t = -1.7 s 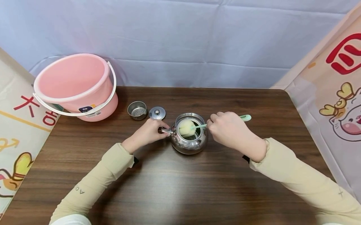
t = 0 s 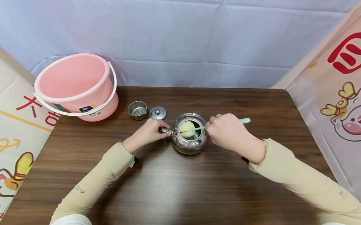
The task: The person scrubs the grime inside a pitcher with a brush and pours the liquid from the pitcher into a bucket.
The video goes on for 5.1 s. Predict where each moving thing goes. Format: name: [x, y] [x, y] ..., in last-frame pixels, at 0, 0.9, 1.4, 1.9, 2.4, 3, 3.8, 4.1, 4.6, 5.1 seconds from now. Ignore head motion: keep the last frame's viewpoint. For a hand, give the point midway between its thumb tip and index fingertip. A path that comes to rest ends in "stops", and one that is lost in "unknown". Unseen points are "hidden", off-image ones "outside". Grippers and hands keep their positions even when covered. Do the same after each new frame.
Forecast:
right hand: [222, 130] [228, 131] [229, 134] [222, 132] [224, 127] [228, 129] [223, 134] [220, 132] [222, 126] [226, 128]

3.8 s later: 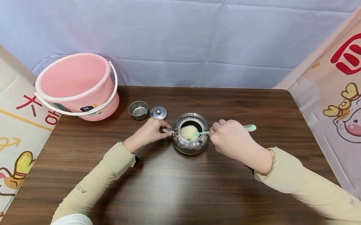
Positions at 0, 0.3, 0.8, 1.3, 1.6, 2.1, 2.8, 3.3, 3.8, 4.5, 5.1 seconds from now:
sponge brush with green handle: [209, 133] [207, 131] [209, 125] [214, 126] [215, 128] [213, 131] [207, 127] [210, 125] [212, 127] [209, 131] [205, 127]
right hand: [225, 135] [222, 133] [224, 127] [229, 129] [231, 131] [226, 132] [222, 130] [226, 127] [227, 129] [224, 134] [221, 130]

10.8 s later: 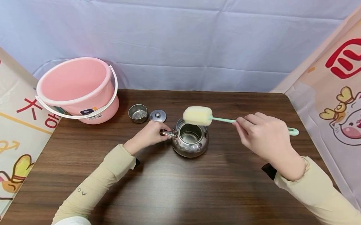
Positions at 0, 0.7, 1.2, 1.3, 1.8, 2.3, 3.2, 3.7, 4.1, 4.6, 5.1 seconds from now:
sponge brush with green handle: [231, 121] [249, 100] [264, 101] [266, 101] [269, 107] [268, 111] [265, 119] [265, 121] stops
right hand: [241, 120] [263, 102] [275, 102] [277, 103] [280, 107] [277, 113] [274, 123] [273, 126] [271, 121] [255, 112] [232, 115]

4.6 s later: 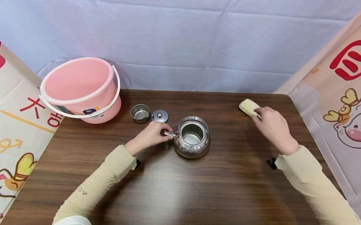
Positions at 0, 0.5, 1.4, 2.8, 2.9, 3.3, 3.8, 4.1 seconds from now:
stainless steel pitcher with spout: [191, 137] [191, 137] [191, 137] [185, 138] [183, 137] [172, 124] [160, 104] [152, 88]
left hand: [176, 135] [176, 135] [175, 133] [167, 135] [165, 134] [154, 124] [139, 104] [131, 91]
right hand: [258, 113] [234, 116] [216, 126] [205, 131] [203, 129] [194, 115] [183, 94] [178, 81]

